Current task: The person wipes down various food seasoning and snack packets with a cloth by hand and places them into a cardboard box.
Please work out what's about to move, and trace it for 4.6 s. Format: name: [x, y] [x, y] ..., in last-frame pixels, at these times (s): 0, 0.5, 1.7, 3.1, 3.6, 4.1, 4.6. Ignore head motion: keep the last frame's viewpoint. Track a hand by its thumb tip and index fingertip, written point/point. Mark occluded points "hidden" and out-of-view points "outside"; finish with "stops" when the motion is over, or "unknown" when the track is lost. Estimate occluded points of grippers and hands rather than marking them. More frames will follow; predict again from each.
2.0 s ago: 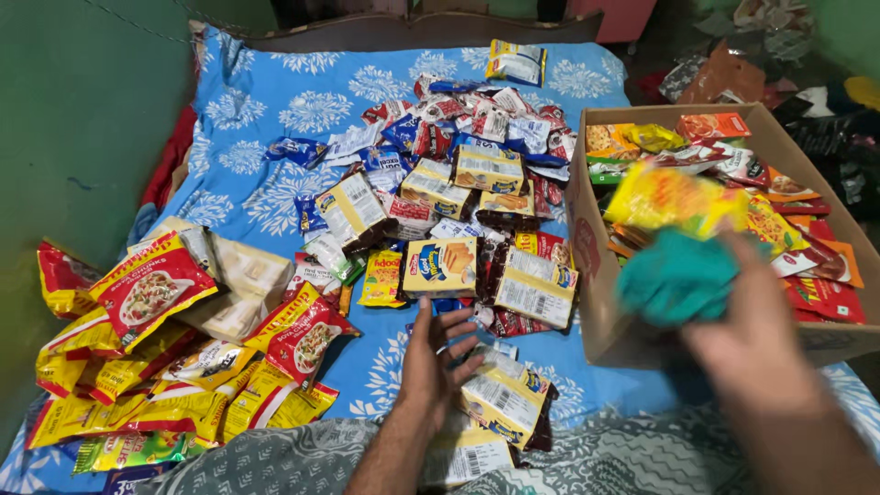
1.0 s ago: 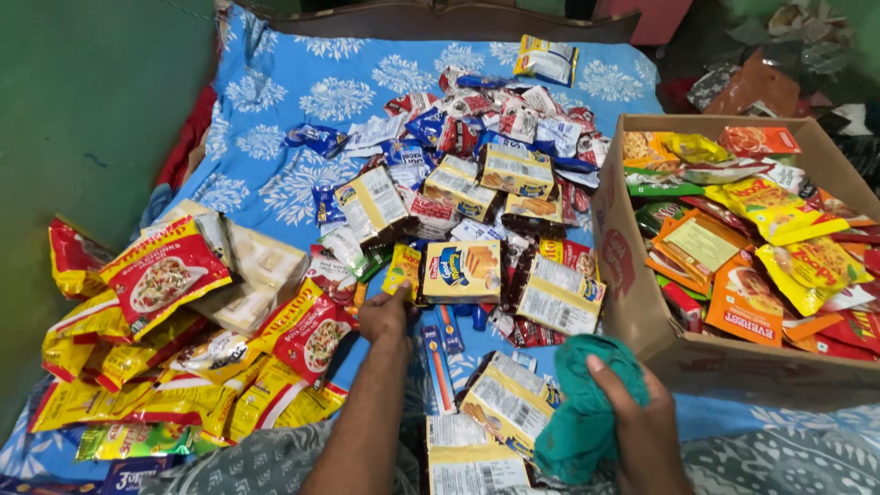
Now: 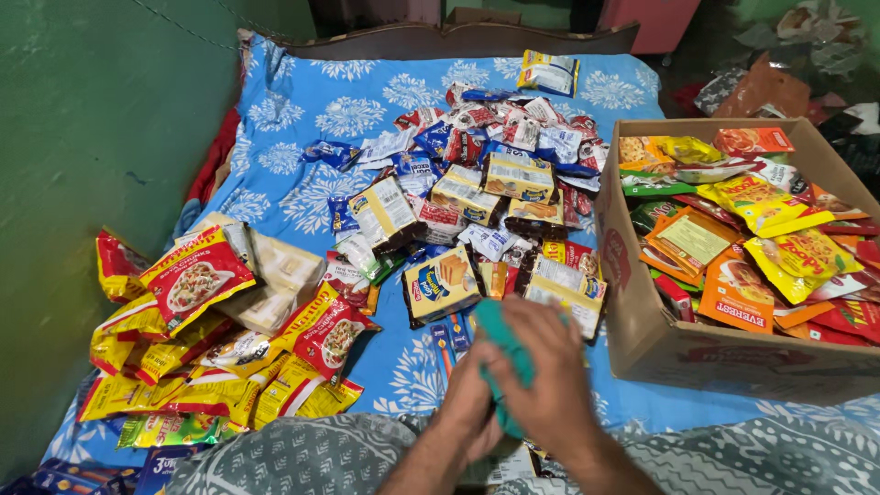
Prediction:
teal cloth: [503, 355] [527, 346] [563, 354] [467, 306] [567, 387] [582, 371] [582, 371]
yellow Maggi noodle packet: [484, 308] [502, 333] [510, 321] [458, 355] [469, 335] [497, 334] [718, 237]
left hand: [489, 330]/[518, 324] [459, 319]/[494, 314] [458, 300]/[508, 292] [463, 322]/[499, 313] [457, 311]/[472, 297] [465, 309]/[503, 310] [432, 304]/[455, 302]
right hand: [495, 340]/[496, 311] [538, 288]/[545, 293] [606, 302]/[561, 311] [470, 329]/[465, 311] [563, 351]/[577, 329] [497, 375]/[518, 322] [758, 279]/[774, 241]

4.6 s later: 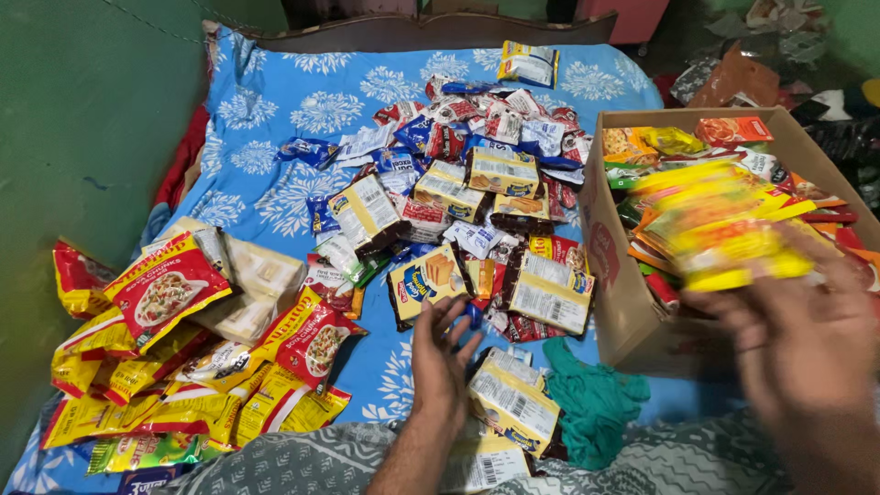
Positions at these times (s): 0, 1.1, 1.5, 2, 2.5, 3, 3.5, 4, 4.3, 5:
teal cloth: [594, 401] [594, 401] [574, 390] [592, 372] [610, 363] [662, 367] [551, 349] [543, 296] [581, 287] [505, 404]
yellow Maggi noodle packet: [718, 231] [831, 218] stops
red and white chilli powder packet: [329, 282] [329, 282] [329, 282] [337, 276] [418, 256] [486, 321] [513, 338] [538, 354] [526, 336] [484, 320]
orange Everest spice packet: hidden hidden hidden hidden [429, 268] [444, 287] [465, 313] stops
left hand: [424, 307]/[448, 304] [443, 342]/[445, 330] [433, 335]/[426, 326] [361, 311]/[328, 282] [391, 266]/[371, 280] [468, 327]/[477, 323] [526, 356]/[512, 298] [542, 379]/[546, 325] [515, 331]/[527, 304] [436, 303]/[486, 306]
right hand: [759, 274]/[774, 233] [586, 369]/[592, 358] [578, 461]/[547, 371] [598, 403]/[574, 370] [593, 364]/[594, 334] [652, 351]/[646, 316] [521, 344]/[516, 301] [530, 265]/[529, 277] [598, 246]/[573, 245] [494, 404]/[495, 380]

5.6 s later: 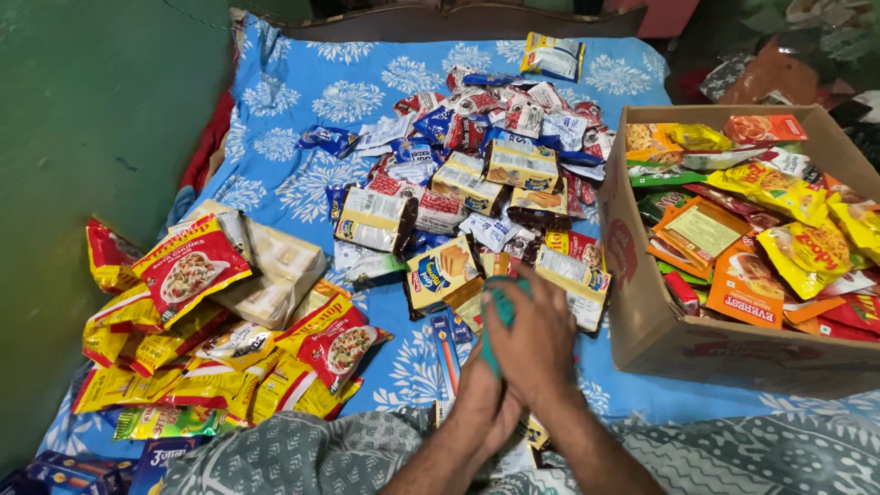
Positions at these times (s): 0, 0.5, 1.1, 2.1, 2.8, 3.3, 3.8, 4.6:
teal cloth: [499, 316] [581, 352] [549, 351] [580, 398] [580, 398] [581, 392] [611, 351] [585, 322]
red and white chilli powder packet: [512, 323] [524, 327] [494, 335] [499, 329] [748, 272] stops
orange Everest spice packet: [467, 308] [467, 308] [467, 308] [467, 308] [467, 308] [491, 311] [506, 328] [547, 327]
left hand: [498, 328]/[525, 316] [488, 300]/[512, 300] [462, 292]/[501, 281] [446, 288]/[504, 281] [445, 315]/[445, 309] [477, 318]/[444, 307] [484, 325]/[491, 312] [493, 294]/[542, 297]
right hand: [484, 305]/[488, 287] [598, 298]/[541, 308] [544, 322]/[529, 325] [549, 362]/[567, 330] [779, 305]/[814, 284] [575, 448]/[569, 353] [613, 335]/[606, 331] [602, 276]/[563, 290]

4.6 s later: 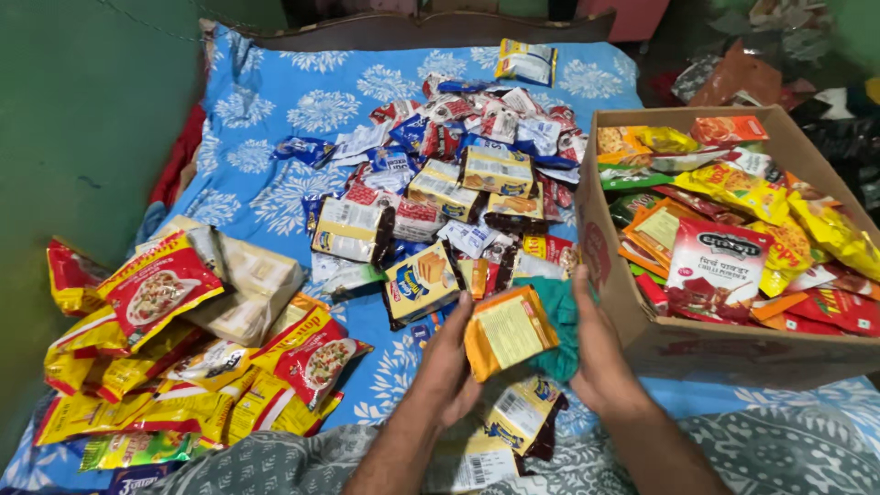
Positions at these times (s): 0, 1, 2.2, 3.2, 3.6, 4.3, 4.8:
teal cloth: [554, 323] [516, 296] [539, 386] [539, 386] [539, 386] [539, 386] [573, 402]
orange Everest spice packet: [510, 331] [488, 344] hidden hidden hidden hidden hidden
orange spice packet: [474, 276] [474, 276] [474, 276] [441, 270] [473, 281] [512, 366] [512, 366]
red and white chilli powder packet: hidden hidden hidden hidden hidden [434, 279] [475, 300]
cream rusk packet with blue logo: [421, 282] [421, 282] [421, 282] [388, 254] [399, 262] stops
left hand: [468, 296]/[517, 298] [443, 305]/[508, 303] [459, 311]/[465, 304] [408, 279]/[392, 259] [408, 284]/[419, 285] [423, 286]/[443, 274] [446, 288]/[468, 265]
right hand: [575, 276]/[538, 290] [515, 290]/[517, 284] [756, 293]/[778, 263] [463, 313]/[438, 267] [504, 289]/[484, 272] [562, 396]/[544, 345] [587, 414]/[590, 348]

